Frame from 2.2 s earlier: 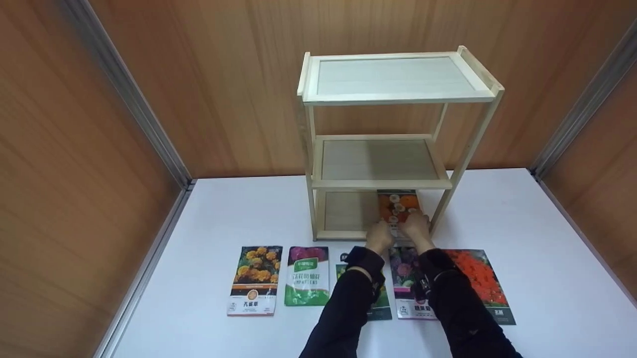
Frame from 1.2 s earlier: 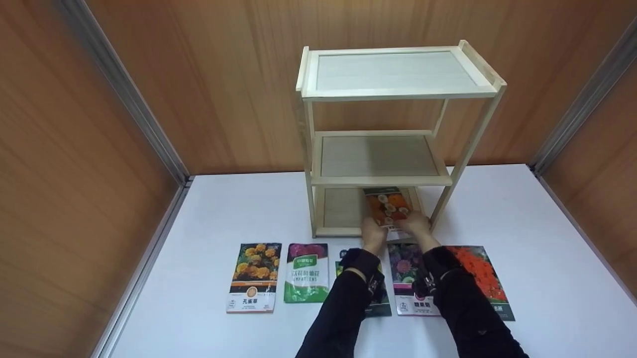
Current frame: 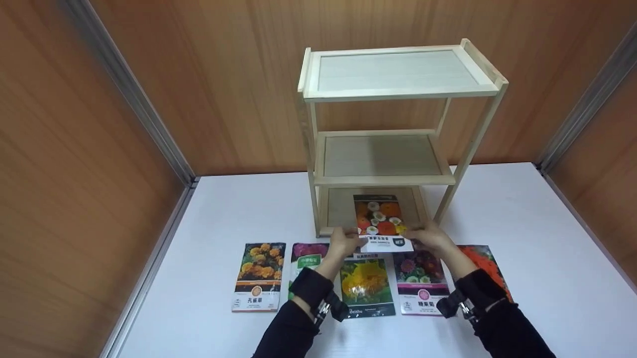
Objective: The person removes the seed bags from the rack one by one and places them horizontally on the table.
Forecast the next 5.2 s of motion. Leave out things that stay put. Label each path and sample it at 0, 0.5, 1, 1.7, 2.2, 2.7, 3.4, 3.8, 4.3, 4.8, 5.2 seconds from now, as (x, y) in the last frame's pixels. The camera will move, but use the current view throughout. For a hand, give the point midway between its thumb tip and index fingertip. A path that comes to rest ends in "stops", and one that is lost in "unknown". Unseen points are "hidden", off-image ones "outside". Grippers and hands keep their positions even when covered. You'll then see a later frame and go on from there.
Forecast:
orange and white poppy seed packet: (382, 223) (383, 234) (386, 251) (381, 243) (384, 249) (376, 273) (372, 259) (360, 249) (362, 254) (373, 278) (373, 281)
left hand: (357, 236) (358, 251) (361, 267) (367, 261) (364, 266) (346, 281) (336, 257) (361, 266) (359, 272) (355, 293) (352, 295)
right hand: (398, 235) (399, 249) (405, 268) (395, 263) (394, 265) (412, 270) (405, 273) (390, 273) (389, 280) (401, 281) (399, 287)

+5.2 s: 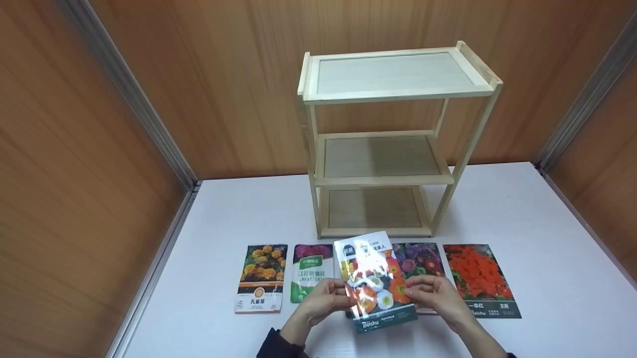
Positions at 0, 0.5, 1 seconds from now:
orange and white poppy seed packet: (374, 280) (392, 274) (418, 276)
left hand: (353, 294) (365, 288) (386, 288)
right hand: (401, 286) (417, 284) (439, 287)

